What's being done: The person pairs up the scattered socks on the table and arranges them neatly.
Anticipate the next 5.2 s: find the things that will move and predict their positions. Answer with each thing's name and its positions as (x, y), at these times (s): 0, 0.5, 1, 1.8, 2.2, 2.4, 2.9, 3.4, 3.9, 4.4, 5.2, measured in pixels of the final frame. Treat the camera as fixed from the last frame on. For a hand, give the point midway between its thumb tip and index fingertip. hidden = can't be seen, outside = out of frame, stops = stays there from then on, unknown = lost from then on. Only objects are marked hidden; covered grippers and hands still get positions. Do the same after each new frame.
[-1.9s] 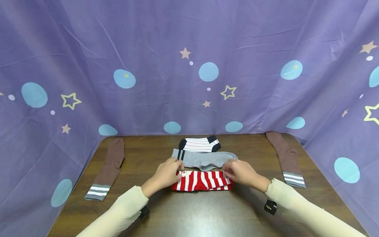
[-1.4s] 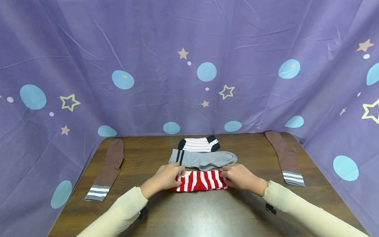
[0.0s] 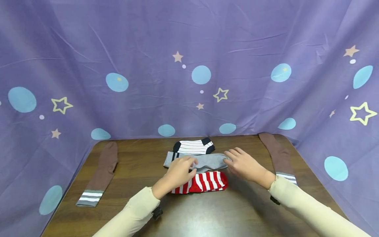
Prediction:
brown sock with gray and white striped cuff: (281, 158) (281, 158) (281, 158) (281, 158) (281, 158) (281, 158) (277, 158) (274, 159) (270, 159) (270, 160) (258, 155)
left hand: (192, 167) (223, 163) (258, 166) (272, 171) (273, 173) (273, 173) (272, 172) (265, 176) (259, 175) (257, 177) (242, 160)
right hand: (223, 163) (249, 139) (259, 139) (260, 143) (261, 146) (261, 146) (262, 147) (263, 148) (263, 148) (267, 148) (271, 141)

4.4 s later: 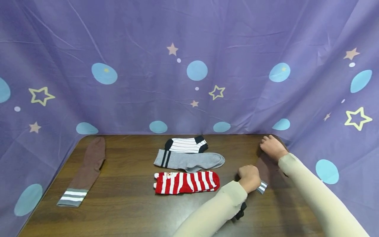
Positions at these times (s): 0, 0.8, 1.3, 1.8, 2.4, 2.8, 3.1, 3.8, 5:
brown sock with gray and white striped cuff: (265, 164) (253, 158) (245, 147) (238, 140) (220, 139) (209, 146) (202, 149) (196, 157) (192, 163)
left hand: (250, 177) (236, 160) (228, 146) (212, 136) (189, 131) (174, 135) (170, 139) (163, 148) (153, 152)
right hand: (261, 148) (265, 142) (266, 134) (263, 129) (246, 131) (235, 137) (229, 142) (220, 148) (222, 158)

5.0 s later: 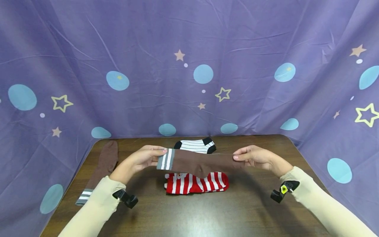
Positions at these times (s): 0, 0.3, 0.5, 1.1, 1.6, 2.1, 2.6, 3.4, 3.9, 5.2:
brown sock with gray and white striped cuff: (201, 163) (201, 161) (199, 161) (198, 161) (197, 175) (199, 187) (200, 202) (199, 198) (200, 199) (199, 201)
left hand: (163, 153) (162, 154) (161, 154) (159, 154) (159, 167) (160, 180) (159, 194) (160, 191) stops
right hand: (230, 158) (229, 152) (227, 151) (225, 152) (224, 163) (226, 173) (227, 186) (223, 183) (224, 184) (229, 188)

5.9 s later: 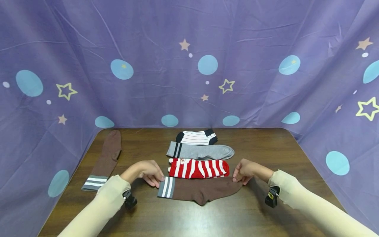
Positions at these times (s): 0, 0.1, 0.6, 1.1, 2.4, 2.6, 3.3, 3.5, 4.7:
brown sock with gray and white striped cuff: (200, 190) (200, 190) (200, 192) (199, 192) (199, 189) (199, 189) (198, 189) (199, 189) (184, 190)
left hand: (160, 181) (160, 181) (160, 180) (160, 180) (160, 180) (160, 180) (161, 181) (161, 180) (84, 173)
right hand: (230, 181) (229, 180) (229, 180) (229, 180) (229, 181) (229, 181) (230, 180) (230, 176) (149, 132)

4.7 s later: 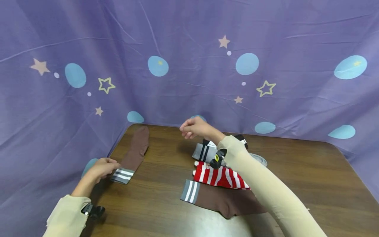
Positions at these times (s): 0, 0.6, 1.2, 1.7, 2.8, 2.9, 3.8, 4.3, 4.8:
brown sock with gray and white striped cuff: (135, 155) (140, 156) (159, 167) (158, 170) (161, 164) (161, 164) (165, 162) (165, 157) (165, 153)
left hand: (114, 164) (127, 173) (144, 184) (140, 183) (137, 178) (136, 178) (136, 174) (133, 166) (134, 152)
right hand: (177, 131) (152, 139) (152, 146) (150, 152) (173, 148) (174, 148) (180, 145) (181, 141) (184, 139)

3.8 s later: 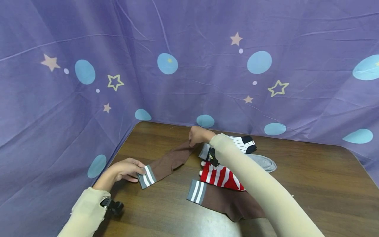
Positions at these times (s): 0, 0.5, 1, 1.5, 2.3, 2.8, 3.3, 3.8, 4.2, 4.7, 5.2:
brown sock with gray and white striped cuff: (171, 161) (172, 157) (172, 152) (179, 148) (201, 150) (212, 154) (220, 156) (227, 161) (230, 163) (231, 165) (233, 167)
left hand: (142, 173) (140, 164) (140, 150) (144, 147) (165, 144) (174, 146) (182, 148) (189, 151) (193, 151) (195, 151) (195, 155)
right hand: (187, 145) (188, 141) (191, 139) (202, 134) (234, 142) (245, 146) (253, 148) (260, 153) (263, 156) (266, 163) (268, 161)

